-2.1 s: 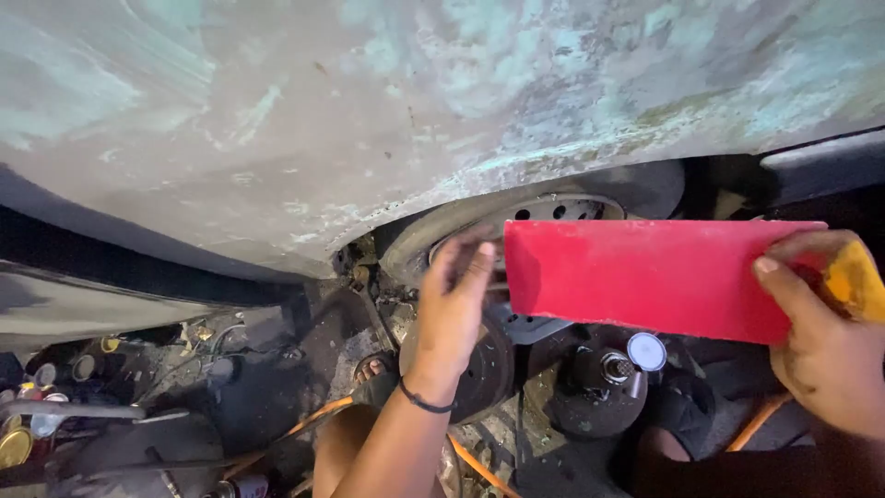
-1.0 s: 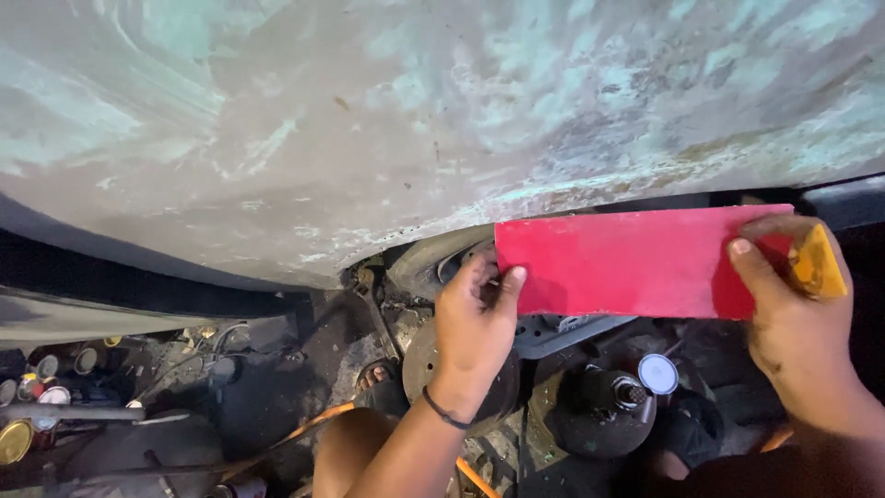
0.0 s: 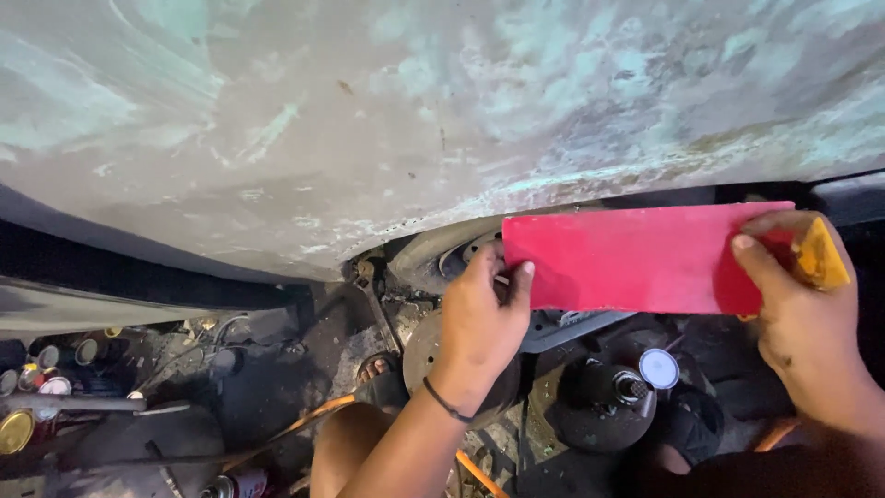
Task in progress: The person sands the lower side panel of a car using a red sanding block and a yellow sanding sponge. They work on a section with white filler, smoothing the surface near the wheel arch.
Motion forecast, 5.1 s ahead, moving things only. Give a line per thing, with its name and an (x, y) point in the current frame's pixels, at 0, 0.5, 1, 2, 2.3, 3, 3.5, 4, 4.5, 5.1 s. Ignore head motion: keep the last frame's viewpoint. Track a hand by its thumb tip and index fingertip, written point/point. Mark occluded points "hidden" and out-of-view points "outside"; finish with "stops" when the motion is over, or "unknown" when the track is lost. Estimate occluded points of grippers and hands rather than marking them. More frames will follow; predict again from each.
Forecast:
red rectangular flat sheet: (646, 259) (659, 291) (671, 328) (659, 250) (649, 245) (668, 230) (658, 280) (671, 294) (659, 285) (668, 269)
small yellow spreader: (821, 256) (862, 309) outside (837, 253) (819, 235) (850, 234) (835, 264) (880, 297) (854, 298) (856, 280)
left hand: (527, 268)/(519, 254) (526, 280)/(507, 249) (511, 280)/(509, 281) (550, 265)/(535, 241) (550, 256)/(538, 235) (553, 233)/(536, 220) (534, 258)/(537, 262) (519, 290)/(519, 275) (541, 302)/(524, 291) (550, 279)/(538, 241)
right hand: (740, 240)/(758, 233) (768, 281)/(787, 278) (777, 306)/(796, 305) (748, 227)/(774, 227) (739, 214)/(763, 214) (783, 225)/(790, 209) (742, 239)/(756, 243) (782, 261)/(805, 268) (761, 269)/(781, 268) (768, 254)/(787, 252)

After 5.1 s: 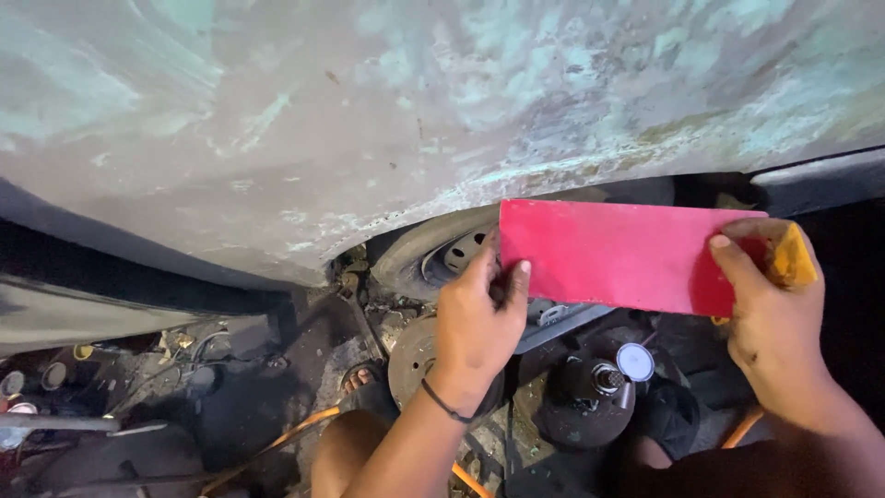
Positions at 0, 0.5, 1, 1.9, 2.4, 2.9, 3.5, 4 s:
red rectangular flat sheet: (631, 256) (628, 244) (634, 239) (635, 238) (600, 241) (559, 225) (543, 248) (544, 246)
small yellow spreader: (792, 259) (787, 241) (795, 229) (799, 242) (759, 235) (705, 225) (675, 233) (691, 251)
left hand: (524, 269)/(512, 235) (523, 254)/(517, 237) (526, 257)/(509, 236) (519, 246)/(515, 232) (499, 258)/(491, 255) (456, 254)/(446, 241) (451, 263)/(449, 263) (452, 258)/(427, 241)
right hand: (718, 240)/(734, 237) (713, 223)/(732, 220) (718, 216)/(734, 214) (724, 222)/(742, 223) (689, 223)/(704, 209) (650, 200)/(669, 203) (625, 220)/(636, 222) (640, 218)/(656, 198)

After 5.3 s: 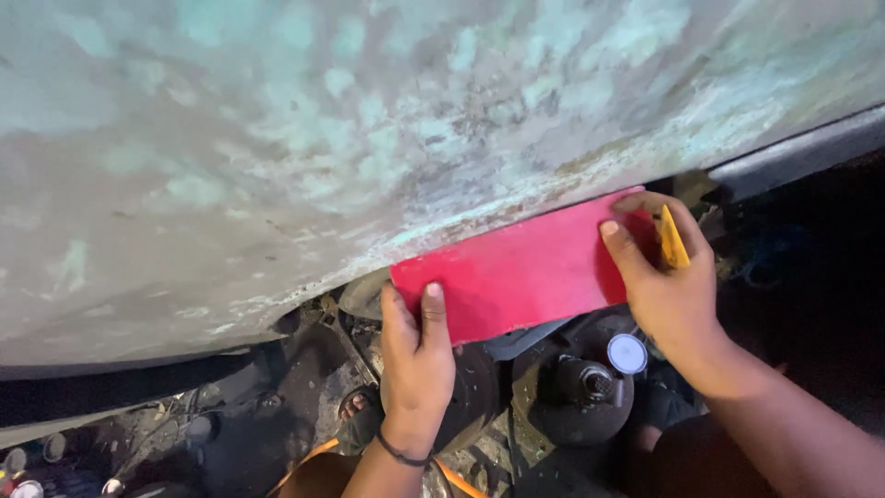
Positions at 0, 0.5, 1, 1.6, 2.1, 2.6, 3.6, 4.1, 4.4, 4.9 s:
red rectangular flat sheet: (526, 273) (557, 280) (562, 253) (576, 239) (564, 254) (540, 304) (545, 278) (550, 253) (544, 253) (540, 300)
small yellow spreader: (672, 239) (724, 262) (734, 233) (749, 220) (720, 231) (701, 279) (696, 273) (694, 249) (677, 246) (680, 276)
left hand: (430, 288)/(430, 288) (450, 312)/(442, 295) (454, 287)/(441, 272) (468, 271)/(453, 250) (470, 273)/(463, 263) (473, 321)/(449, 308) (455, 309)/(439, 290) (462, 287)/(443, 266) (461, 279)/(435, 259) (473, 314)/(449, 296)
right hand: (610, 224)/(622, 212) (660, 231)/(672, 217) (674, 195)/(684, 186) (686, 181)/(695, 175) (663, 203)/(665, 198) (644, 263)/(645, 248) (631, 240)/(643, 220) (635, 214)/(649, 191) (627, 219)/(646, 192) (622, 262)/(625, 246)

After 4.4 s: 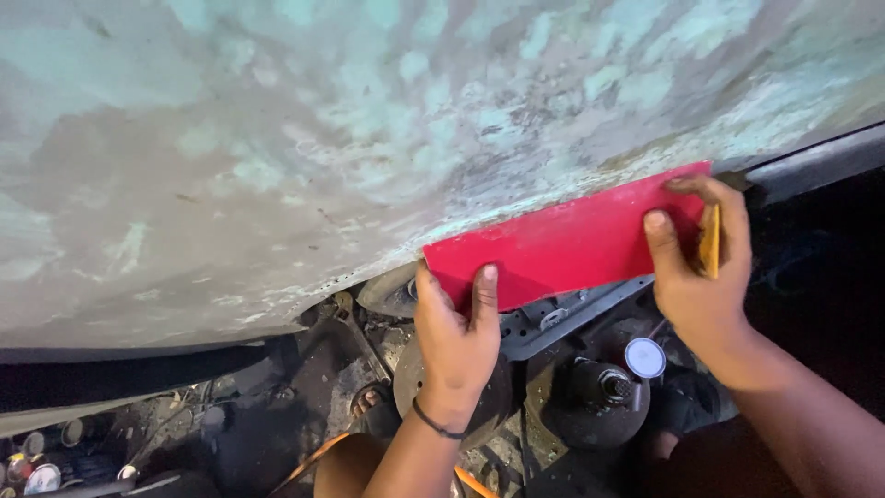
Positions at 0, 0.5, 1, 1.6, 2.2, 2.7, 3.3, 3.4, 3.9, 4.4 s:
red rectangular flat sheet: (573, 246) (566, 294) (554, 333) (511, 308) (540, 252) (538, 242) (548, 287) (547, 296) (542, 307) (558, 297)
small yellow spreader: (711, 242) (711, 273) (737, 350) (671, 336) (692, 282) (669, 263) (669, 287) (673, 297) (679, 316) (704, 310)
left hand: (488, 270)/(461, 250) (498, 306)/(473, 288) (457, 367)/(426, 332) (405, 365)/(372, 318) (455, 302)/(399, 271) (460, 279)/(421, 260) (485, 310)/(454, 299) (488, 321)/(455, 306) (479, 343)/(440, 318) (507, 335)/(458, 303)
right hand: (658, 214)/(679, 187) (651, 258)/(655, 242) (640, 327)/(682, 280) (567, 347)/(628, 237) (590, 274)/(662, 188) (585, 252)/(640, 180) (592, 303)/(627, 234) (595, 310)/(631, 237) (593, 322)/(635, 248) (612, 310)/(659, 229)

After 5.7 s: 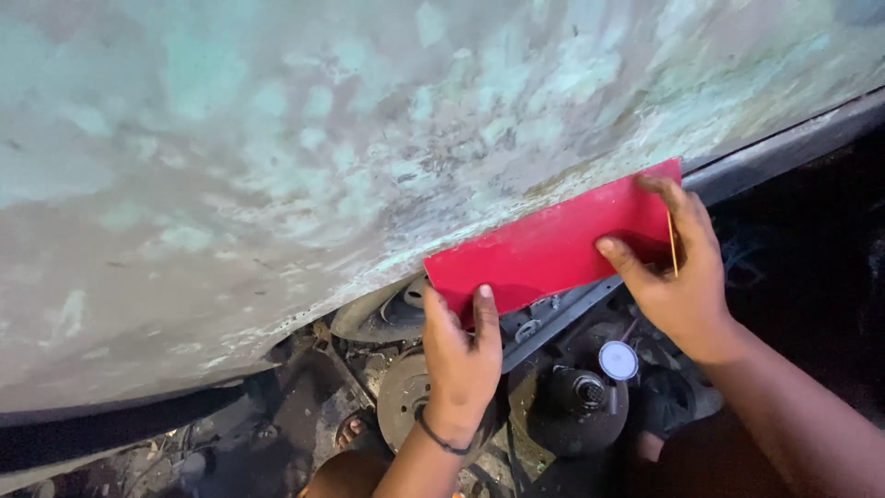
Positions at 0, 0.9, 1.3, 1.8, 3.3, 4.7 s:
red rectangular flat sheet: (557, 249) (515, 300) (485, 301) (489, 273) (457, 292) (420, 288)
small yellow spreader: (673, 243) (629, 295) (602, 307) (601, 276) (662, 290) (522, 283)
left hand: (484, 290)/(465, 270) (450, 339)/(429, 322) (421, 342)/(384, 329) (420, 313)/(394, 300) (329, 358)/(196, 322) (343, 326)/(301, 301)
right hand: (605, 244)/(642, 181) (562, 293)/(586, 227) (531, 299)/(564, 235) (536, 268)/(569, 224) (547, 299)/(612, 157) (474, 278)/(496, 210)

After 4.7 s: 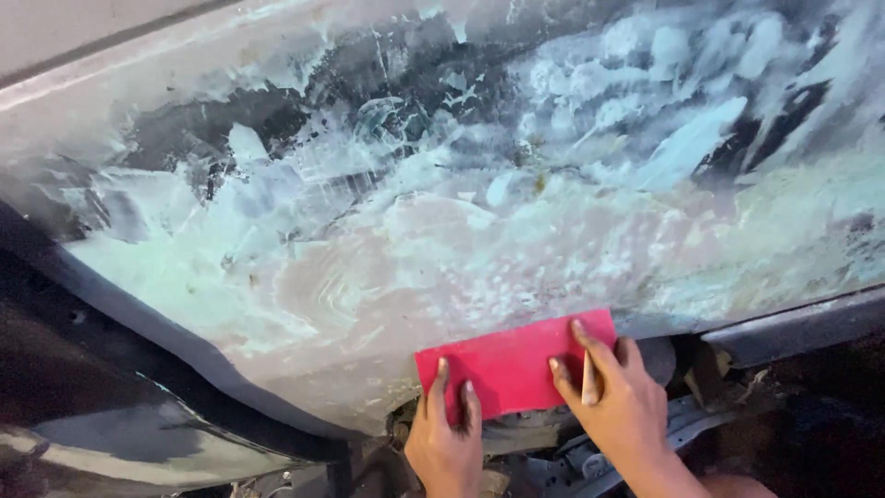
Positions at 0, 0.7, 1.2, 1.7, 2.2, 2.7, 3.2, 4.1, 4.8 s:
red rectangular flat sheet: (519, 369) (504, 339) (527, 411) (513, 323) (524, 365) (534, 385) (519, 328) (506, 367) (492, 360)
small yellow spreader: (589, 378) (590, 351) (608, 418) (610, 345) (606, 387) (627, 412) (608, 353) (590, 392) (565, 385)
left hand: (464, 387)/(443, 364) (445, 365)/(418, 348) (475, 428)/(453, 408) (496, 378)/(414, 325) (512, 412)/(431, 372) (523, 428)/(435, 369) (510, 380)/(418, 332) (492, 421)/(406, 363) (469, 406)/(393, 352)
right hand: (556, 369)/(574, 327) (553, 325)/(568, 286) (570, 406)/(583, 362) (551, 384)/(591, 268) (559, 412)/(588, 317) (564, 428)/(602, 326) (554, 379)/(591, 276) (538, 422)/(573, 318) (518, 410)/(552, 314)

